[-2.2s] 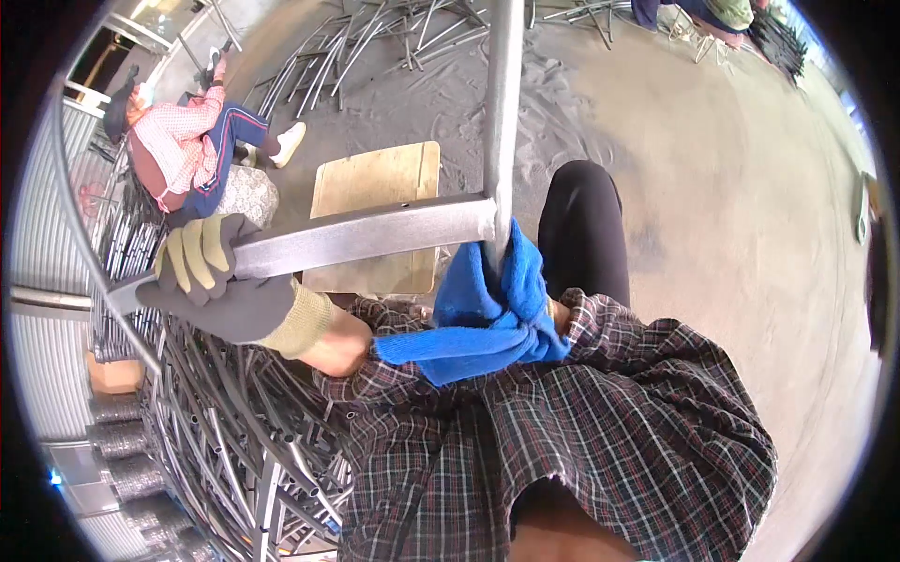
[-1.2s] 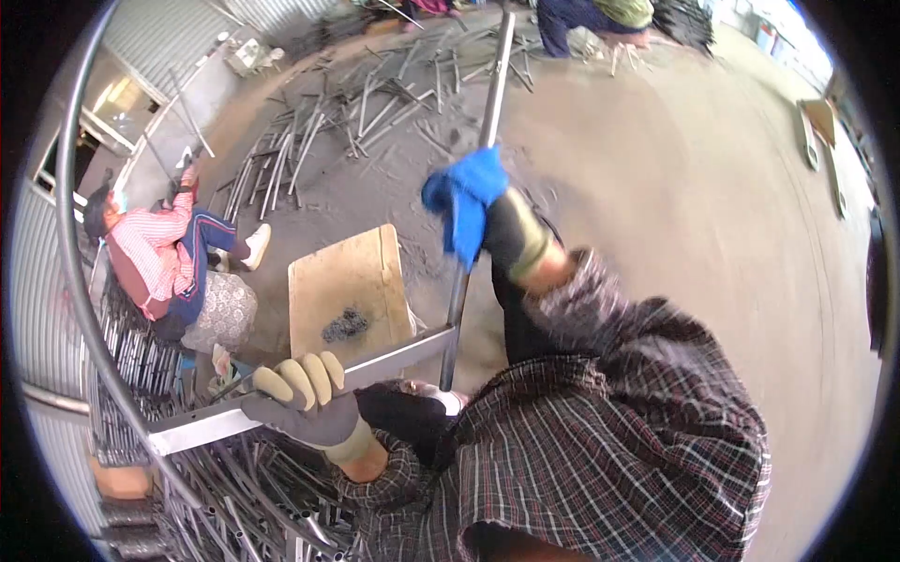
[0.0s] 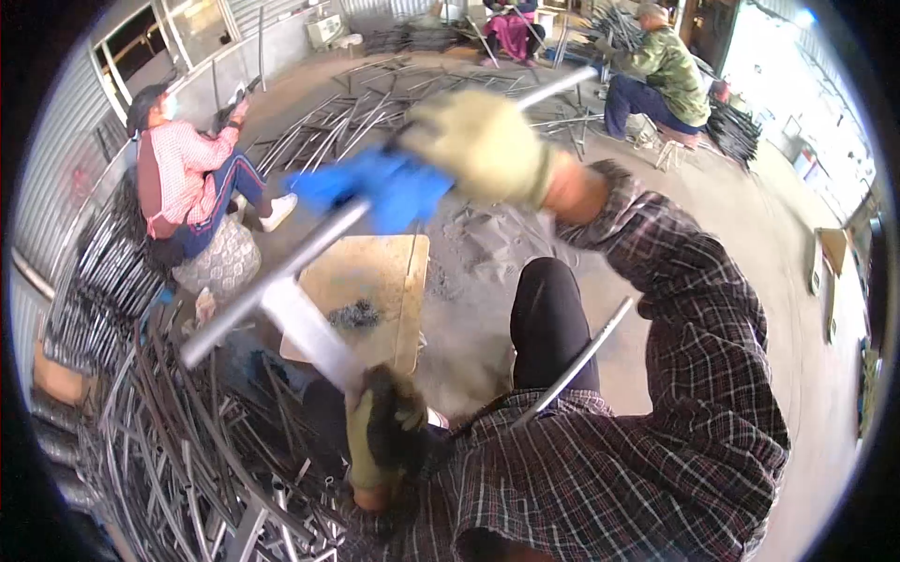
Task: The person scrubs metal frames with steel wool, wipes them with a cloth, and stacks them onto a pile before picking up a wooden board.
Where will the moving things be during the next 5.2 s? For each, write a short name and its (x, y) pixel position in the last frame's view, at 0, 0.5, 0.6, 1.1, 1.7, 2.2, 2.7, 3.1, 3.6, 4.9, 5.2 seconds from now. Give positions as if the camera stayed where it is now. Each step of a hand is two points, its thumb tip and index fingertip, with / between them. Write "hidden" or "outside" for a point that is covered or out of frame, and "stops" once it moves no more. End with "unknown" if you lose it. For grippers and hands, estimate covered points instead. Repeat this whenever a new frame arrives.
metal frame with two tubes and a flat crossbar: (359, 382) (386, 351) (388, 356) (351, 363) (363, 344) (365, 354) (366, 347) (371, 346) (355, 358) (362, 355) (343, 367)
blue cloth: (380, 190) (339, 251) (311, 262) (602, 82) (251, 302) (230, 367) (234, 363) (229, 364) (309, 243) (288, 276) (378, 168)
left hand: (375, 377)/(398, 398) (396, 339)/(415, 368) (397, 340)/(417, 368) (361, 358)/(385, 378) (382, 346)/(396, 350) (380, 349)/(394, 360) (385, 347)/(396, 352) (387, 346)/(404, 353) (375, 361)/(388, 367) (376, 340)/(394, 364) (362, 358)/(386, 378)
right hand: (440, 147)/(415, 126) (398, 208)/(376, 185) (366, 228)/(344, 209) (610, 81)/(609, 69) (270, 303)/(238, 254) (203, 381)/(217, 360) (208, 366)/(211, 361) (237, 339)/(192, 340) (316, 241)/(293, 206) (298, 262)/(286, 244) (418, 155)/(387, 137)

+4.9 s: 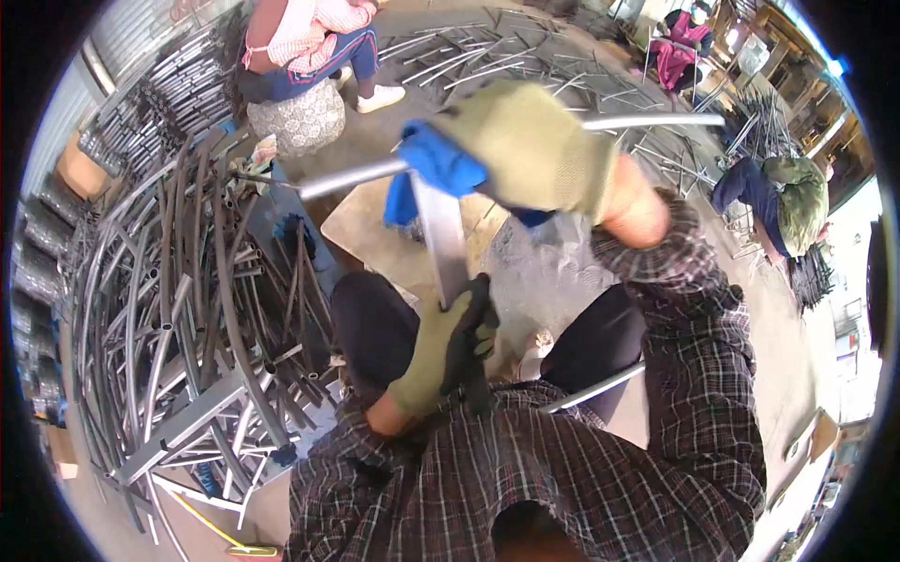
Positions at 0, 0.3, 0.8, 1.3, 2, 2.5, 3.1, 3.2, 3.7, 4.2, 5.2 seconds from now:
metal frame with two tubes and a flat crossbar: (454, 288) (430, 290) (451, 294) (474, 284) (437, 289) (441, 285) (446, 284) (444, 287) (445, 296) (459, 264) (453, 259)
blue cloth: (436, 169) (564, 120) (715, 136) (644, 133) (404, 205) (466, 238) (423, 240) (410, 232) (450, 378) (596, 149) (573, 120)
left hand: (478, 281)/(482, 313) (455, 292)/(466, 323) (475, 293)/(485, 317) (486, 299)/(498, 305) (453, 296)/(467, 306) (458, 301)/(473, 302) (460, 309)/(479, 322) (460, 320)/(473, 311) (386, 249)/(436, 214) (470, 231)/(485, 247) (457, 233)/(466, 251)
right hand: (457, 161)/(454, 135) (603, 133)/(589, 100) (718, 132)/(715, 123) (660, 121)/(631, 116) (407, 176)/(402, 155) (487, 220)/(445, 164) (462, 197)/(404, 190) (451, 197)/(399, 198) (467, 398)/(431, 360) (577, 220)/(585, 152) (587, 144)/(584, 109)

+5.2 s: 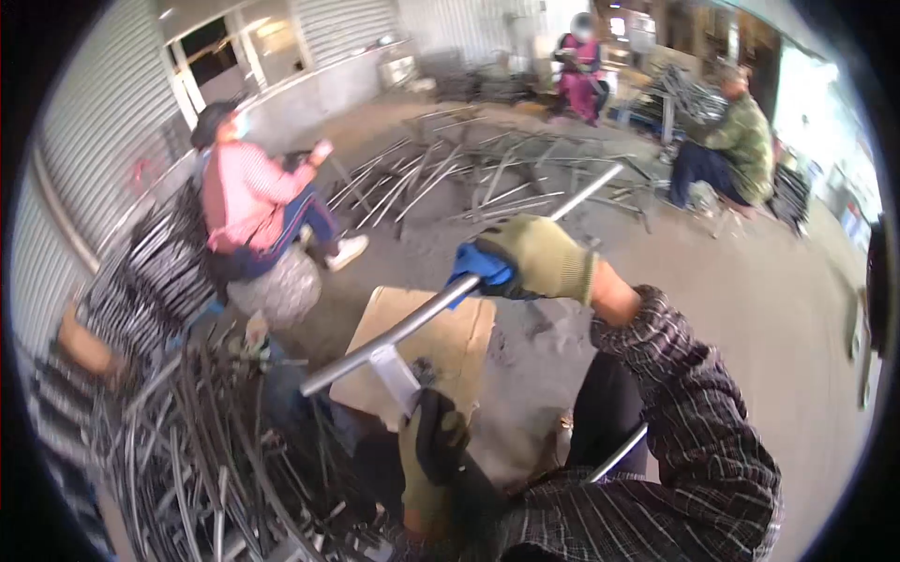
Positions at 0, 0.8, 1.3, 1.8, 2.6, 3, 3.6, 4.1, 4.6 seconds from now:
metal frame with two tubes and a flat crossbar: (429, 421) (439, 438) (430, 439) (435, 423) (454, 414) (447, 426) (442, 431) (437, 433) (409, 449)
blue cloth: (482, 266) (311, 384) (305, 414) (536, 221) (631, 194) (641, 198) (628, 168) (639, 179) (663, 198)
left hand: (425, 401)/(437, 411) (428, 394)/(444, 404) (433, 414)/(451, 424) (427, 403)/(449, 417) (454, 396)/(474, 404) (449, 410)/(471, 412) (443, 412)/(465, 418) (439, 418)/(458, 427) (405, 434)/(430, 436)
right hand: (503, 279)/(487, 251) (352, 390)/(327, 365) (336, 403)/(322, 380) (560, 228)/(552, 202) (633, 183)/(629, 156) (636, 194)/(619, 170) (653, 147)/(628, 142) (658, 155)/(629, 156) (697, 185)/(682, 182)

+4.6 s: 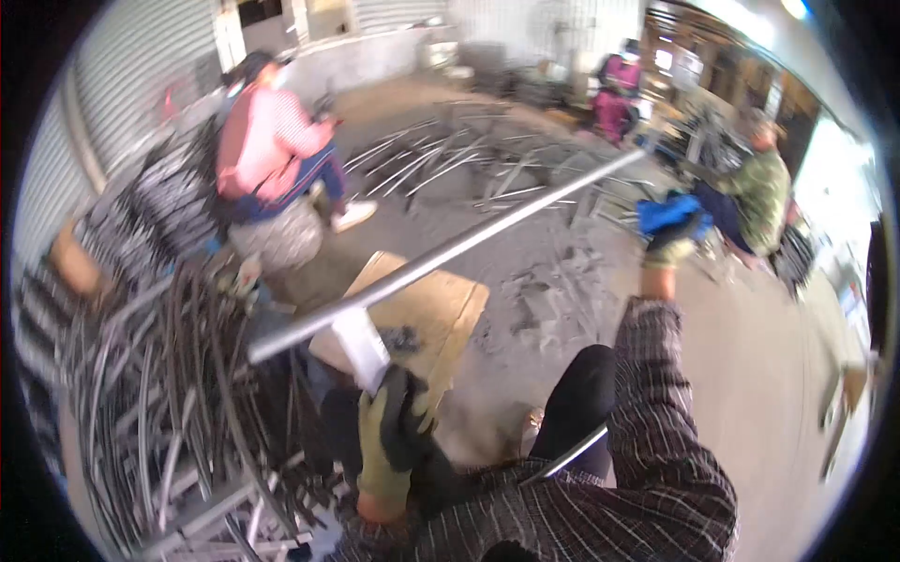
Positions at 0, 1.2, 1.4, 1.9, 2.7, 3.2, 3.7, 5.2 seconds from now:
metal frame with two tubes and a flat crossbar: (387, 391) (382, 394) (391, 389) (393, 383) (408, 375) (385, 393) (377, 409) (420, 378)
blue cloth: (669, 215) (367, 322) (380, 314) (389, 311) (401, 288) (643, 199) (358, 421) (500, 479)
left hand: (386, 375)/(410, 382) (423, 412)/(390, 366) (434, 408)/(387, 360) (398, 382)/(392, 357) (408, 356)/(428, 363) (394, 373)/(415, 382) (369, 421)/(372, 400) (441, 435)/(448, 424)
right hand: (703, 210)/(690, 204) (298, 323)/(300, 318) (316, 316)/(314, 310) (328, 306)/(328, 304) (413, 301)/(405, 264) (648, 175)/(645, 174) (367, 402)/(343, 392) (492, 480)/(484, 462)

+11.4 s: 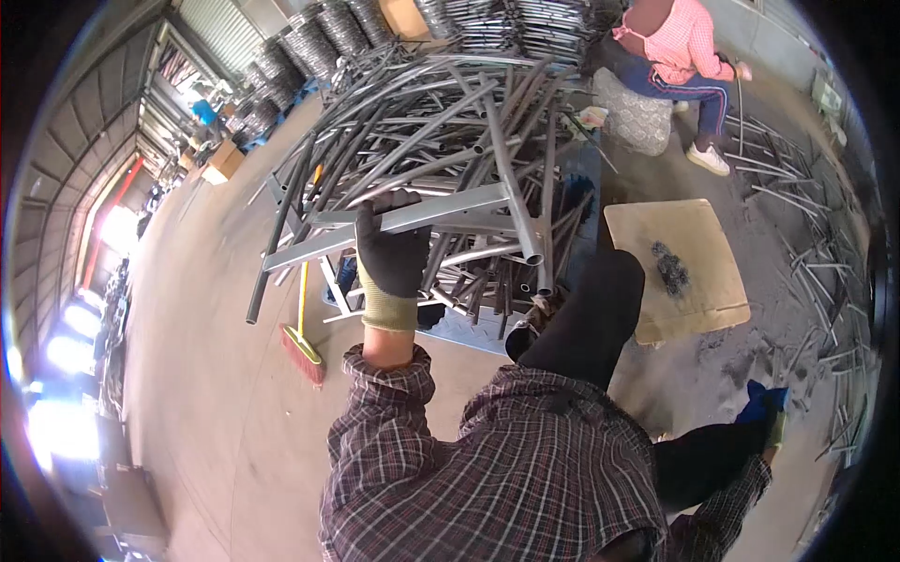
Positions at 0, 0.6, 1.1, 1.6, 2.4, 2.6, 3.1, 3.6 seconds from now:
blue cloth: hidden hidden (764, 410) (746, 421) (714, 407) (718, 395) stops
left hand: (363, 209)/(387, 200) (559, 371)/(568, 344) (705, 411)/(728, 399) (726, 349)/(729, 339) (759, 338)/(777, 335) (730, 350)/(750, 356) (740, 346)/(757, 351) (725, 302)/(742, 312)

